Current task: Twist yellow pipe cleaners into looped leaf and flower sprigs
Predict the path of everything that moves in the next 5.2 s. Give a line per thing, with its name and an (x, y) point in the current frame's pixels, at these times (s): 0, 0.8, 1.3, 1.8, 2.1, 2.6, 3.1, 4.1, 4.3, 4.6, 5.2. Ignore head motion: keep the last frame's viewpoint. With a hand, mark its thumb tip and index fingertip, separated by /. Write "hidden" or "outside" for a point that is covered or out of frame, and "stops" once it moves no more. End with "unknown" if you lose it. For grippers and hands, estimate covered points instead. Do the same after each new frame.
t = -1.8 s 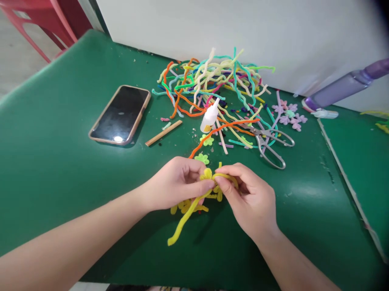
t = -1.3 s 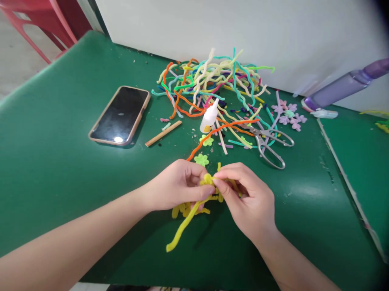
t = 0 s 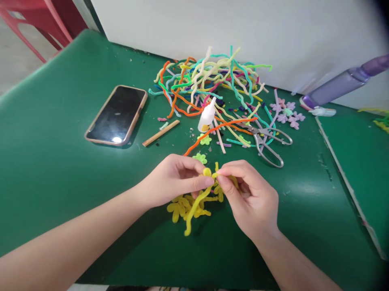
yellow pipe cleaner: (208, 178) (204, 172) (203, 175) (206, 182) (210, 187) (210, 180) (212, 173) (212, 182) (211, 179) (208, 174) (217, 167)
left hand: (216, 187)/(209, 187) (212, 173)/(198, 179) (209, 171)/(203, 179) (207, 181)/(205, 190) (209, 186)/(209, 194) (212, 176)/(203, 188) (207, 166)/(210, 175) (214, 184)/(214, 185) (217, 181)/(213, 183) (215, 179)/(211, 181) (212, 176)/(208, 168)
right hand: (221, 180)/(218, 179) (219, 179)/(215, 178) (213, 188)/(211, 190) (218, 179)/(204, 191) (216, 189)/(208, 202) (207, 185)/(212, 191) (216, 182)/(215, 187) (213, 181)/(220, 195) (211, 184)/(218, 193) (212, 186)/(215, 194) (220, 174)/(221, 182)

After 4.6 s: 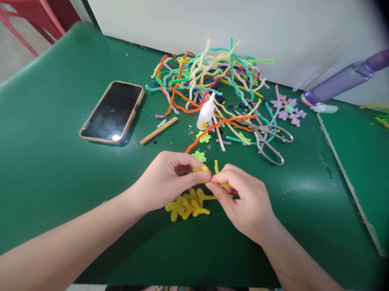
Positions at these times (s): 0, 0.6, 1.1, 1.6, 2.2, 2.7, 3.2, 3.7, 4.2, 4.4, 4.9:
yellow pipe cleaner: (207, 172) (216, 166) (206, 177) (204, 175) (203, 168) (200, 162) (202, 165) (206, 183) (209, 179) (208, 174) (202, 169)
left hand: (214, 178)/(209, 180) (210, 175)/(207, 167) (216, 185)/(197, 198) (209, 177)/(189, 192) (211, 175)/(206, 178) (208, 169)/(204, 169) (214, 178)/(206, 175) (214, 199)/(216, 195) (216, 189)/(209, 185) (216, 186)/(202, 183) (213, 173)/(201, 179)
right hand: (211, 185)/(214, 193) (219, 173)/(219, 181) (204, 191)/(209, 195) (208, 187)/(213, 197) (208, 183)/(206, 184) (214, 179)/(207, 176) (223, 168)/(210, 187) (211, 185)/(212, 201) (207, 185)/(213, 200) (205, 183)/(205, 191) (207, 186)/(204, 188)

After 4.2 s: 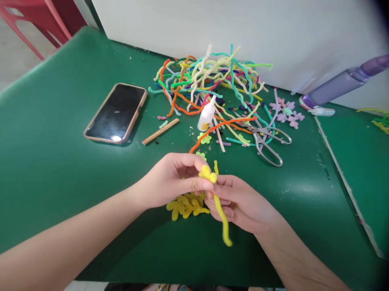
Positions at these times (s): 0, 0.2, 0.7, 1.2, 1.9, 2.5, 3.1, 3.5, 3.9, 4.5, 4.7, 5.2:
yellow pipe cleaner: (210, 178) (209, 173) (204, 169) (210, 165) (215, 165) (209, 168) (202, 163) (206, 164) (208, 167) (209, 170) (206, 169) (203, 164)
left hand: (217, 188)/(211, 183) (217, 184)/(203, 182) (214, 172)/(202, 178) (217, 178)/(218, 172) (209, 174)/(211, 163) (211, 182)/(206, 177) (211, 173)/(200, 175) (213, 179)/(204, 178) (215, 182)/(207, 180) (216, 183)/(210, 183) (217, 181)/(211, 180) (211, 174)/(208, 175)
right hand: (208, 184)/(214, 199) (206, 182)/(206, 190) (208, 186)/(205, 187) (216, 180)/(213, 183) (216, 174)/(213, 181) (210, 179)/(208, 185) (216, 173)/(212, 172) (219, 173)/(216, 175) (221, 169)/(219, 172) (221, 169)/(219, 173) (219, 171)/(218, 173) (218, 174)/(218, 172)

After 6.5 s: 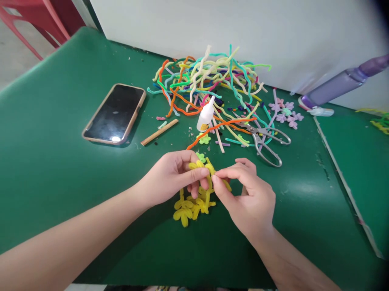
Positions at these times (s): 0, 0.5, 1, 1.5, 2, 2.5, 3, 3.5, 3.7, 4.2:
yellow pipe cleaner: (204, 169) (205, 169) (206, 170) (206, 168) (203, 169) (202, 169) (206, 172) (208, 176) (207, 174) (209, 178)
left hand: (213, 174)/(202, 177) (211, 172)/(209, 178) (214, 175)/(210, 181) (214, 175)/(210, 172) (210, 171)/(204, 171) (209, 170)/(205, 170) (211, 172)/(207, 173) (210, 178)/(214, 181) (212, 177)/(212, 180) (211, 173)/(209, 180)
right hand: (217, 176)/(217, 181) (218, 176)/(217, 184) (218, 176)/(214, 183) (216, 176)/(213, 182) (211, 178)/(210, 180) (214, 177)/(213, 182) (228, 168)/(218, 173) (212, 182)/(209, 193) (210, 182)/(211, 190) (209, 182)/(220, 195)

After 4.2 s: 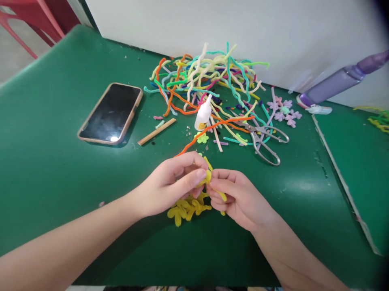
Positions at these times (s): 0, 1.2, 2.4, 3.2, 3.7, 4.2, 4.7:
yellow pipe cleaner: (206, 177) (207, 174) (210, 176) (201, 170) (199, 167) (203, 171) (200, 165)
left hand: (208, 172)/(206, 180) (206, 167)/(210, 164) (205, 178)/(210, 170) (205, 174)/(191, 192) (203, 171)/(190, 188) (206, 177)/(190, 191) (204, 167)/(190, 183)
right hand: (206, 182)/(218, 194) (211, 175)/(218, 184) (215, 174)/(218, 188) (203, 189)/(211, 197) (206, 185)/(203, 188) (199, 195)/(203, 197) (210, 181)/(209, 183)

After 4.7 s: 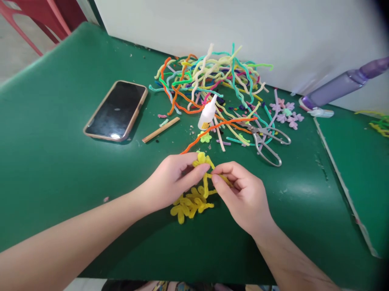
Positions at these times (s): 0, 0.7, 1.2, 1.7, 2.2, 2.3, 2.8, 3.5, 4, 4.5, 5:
yellow pipe cleaner: (204, 163) (206, 165) (202, 165) (204, 172) (201, 168) (199, 164) (200, 167) (199, 164) (199, 166) (202, 168) (206, 178)
left hand: (208, 166)/(193, 180) (212, 167)/(202, 184) (213, 173)/(202, 178) (212, 187)/(202, 185) (214, 170)/(205, 177) (212, 167)/(205, 177) (214, 170)/(205, 178) (209, 170)/(203, 174) (213, 171)/(207, 178) (211, 169)/(208, 175) (211, 177)/(214, 182)
right hand: (213, 179)/(212, 181) (217, 175)/(214, 175) (216, 175)/(216, 173) (215, 177)/(215, 178) (217, 177)/(218, 175) (217, 178)/(218, 176) (216, 178)/(217, 179) (214, 177)/(214, 176) (211, 178)/(208, 180) (227, 165)/(214, 173) (212, 179)/(200, 194)

